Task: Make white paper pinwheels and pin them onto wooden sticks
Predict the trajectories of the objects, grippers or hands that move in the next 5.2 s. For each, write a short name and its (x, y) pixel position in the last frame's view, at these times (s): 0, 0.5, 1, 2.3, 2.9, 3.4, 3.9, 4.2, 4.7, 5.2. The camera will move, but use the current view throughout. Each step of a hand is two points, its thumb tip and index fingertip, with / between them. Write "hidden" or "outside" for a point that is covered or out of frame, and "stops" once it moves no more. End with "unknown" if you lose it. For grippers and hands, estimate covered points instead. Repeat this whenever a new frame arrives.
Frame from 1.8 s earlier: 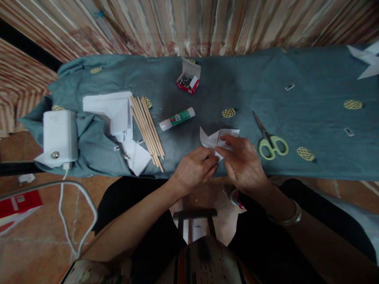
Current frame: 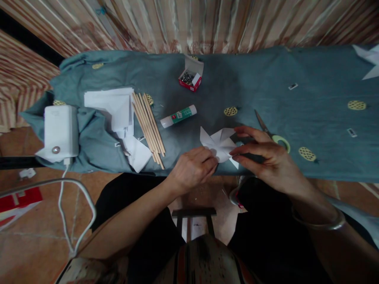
left hand: (217, 165)/(216, 163) (217, 168)/(224, 163) (217, 168)/(225, 163) (218, 167)/(223, 161) (217, 168)/(223, 162) (218, 168)/(223, 161) (217, 167)/(224, 161) (217, 166)/(224, 161) (218, 166)/(223, 161) (220, 165)/(219, 156)
right hand: (236, 156)/(230, 156) (227, 153)/(223, 152) (227, 153)/(224, 153) (226, 155)/(221, 156) (226, 156)/(219, 154) (227, 155)/(220, 153) (228, 156)/(221, 154) (227, 156)/(218, 152) (229, 156)/(214, 150) (232, 157)/(212, 149)

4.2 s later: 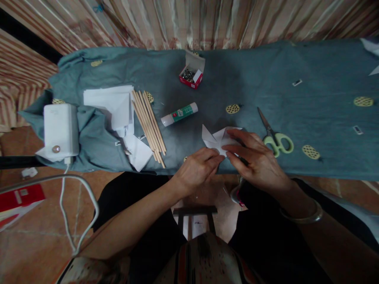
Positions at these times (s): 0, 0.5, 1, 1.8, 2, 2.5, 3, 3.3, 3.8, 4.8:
left hand: (219, 165)/(225, 159) (220, 165)/(225, 160) (222, 164)/(221, 155) (220, 162)/(219, 156) (221, 162)/(220, 156) (221, 162)/(220, 155) (220, 162)/(220, 156) (221, 163)/(220, 155) (221, 164)/(220, 154) (216, 153)/(224, 134)
right hand: (229, 154)/(219, 151) (231, 154)/(216, 148) (234, 156)/(214, 147) (239, 144)/(232, 141) (234, 147)/(226, 143) (231, 149)/(222, 146) (230, 150)/(218, 147) (231, 152)/(218, 149) (229, 153)/(218, 149) (228, 154)/(217, 147)

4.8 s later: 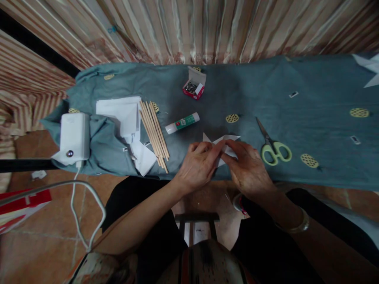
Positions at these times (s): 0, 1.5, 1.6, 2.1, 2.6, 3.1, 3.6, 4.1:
left hand: (216, 160)/(224, 142) (216, 163)/(224, 153) (216, 163)/(223, 153) (215, 162)/(223, 151) (216, 162)/(223, 151) (212, 158)/(222, 147) (214, 161)/(223, 150) (213, 158)/(222, 147)

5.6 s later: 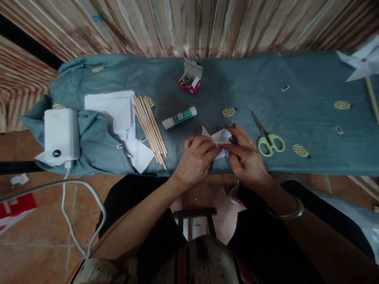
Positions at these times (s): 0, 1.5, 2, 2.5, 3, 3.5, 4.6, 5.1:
white folded paper pinwheel: (218, 144) (215, 144) (215, 144) (215, 142) (212, 141) (209, 139) (208, 139) (211, 136)
left hand: (216, 156)/(222, 151) (199, 146)/(210, 140) (199, 142)/(206, 134) (206, 140)/(205, 128) (212, 141)/(207, 130) (214, 142)/(209, 131) (210, 139)/(205, 128) (213, 137)/(207, 126)
right hand: (231, 154)/(216, 148) (227, 156)/(213, 149) (225, 152)/(215, 150) (225, 149)/(216, 147) (220, 154)/(211, 146) (210, 165)/(210, 143) (226, 152)/(224, 130) (228, 144)/(232, 136)

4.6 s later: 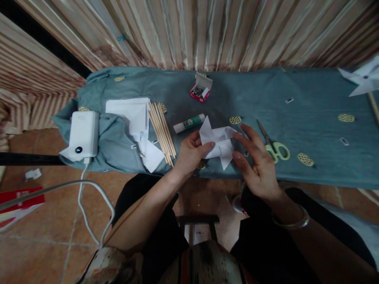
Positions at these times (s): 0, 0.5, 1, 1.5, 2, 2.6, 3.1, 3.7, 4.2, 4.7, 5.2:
white folded paper pinwheel: (216, 143) (219, 140) (221, 138) (222, 137) (226, 141) (225, 141) (225, 140) (225, 142) stops
left hand: (218, 143)/(213, 133) (221, 141)/(216, 131) (223, 139)/(217, 130) (222, 137)/(217, 129) (228, 141)/(223, 133) (227, 142)/(223, 135) (226, 143)/(222, 137) (228, 143)/(223, 138) (229, 143)/(222, 138) (228, 144)/(224, 143) (228, 145)/(225, 146)
right hand: (233, 155)/(231, 135) (236, 148)/(239, 141) (227, 154)/(226, 150) (227, 154)/(224, 151) (236, 142)/(237, 147) (236, 142)/(232, 148) (237, 145)/(233, 150) (232, 146)/(231, 152) (230, 147)/(231, 152) (231, 147)/(233, 156) (231, 146)/(233, 152)

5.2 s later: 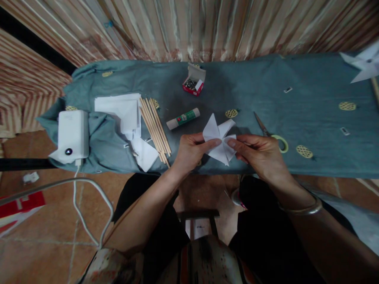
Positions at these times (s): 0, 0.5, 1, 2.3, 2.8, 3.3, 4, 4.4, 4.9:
white folded paper pinwheel: (221, 140) (214, 132) (214, 130) (224, 137) (224, 137) (221, 132) (220, 132) (220, 134) (223, 140)
left hand: (223, 140)/(220, 141) (216, 131)/(215, 132) (215, 129)/(215, 130) (226, 138)/(223, 144) (227, 137)/(224, 142) (223, 133)/(222, 134) (221, 132)/(220, 133) (225, 136)/(222, 138) (228, 142)/(225, 143)
right hand: (225, 141)/(228, 148) (234, 148)/(229, 138) (234, 155)/(223, 143) (231, 143)/(223, 141) (228, 143)/(224, 141) (229, 141)/(237, 125) (238, 137)/(240, 121) (239, 143)/(228, 133) (242, 146)/(234, 140)

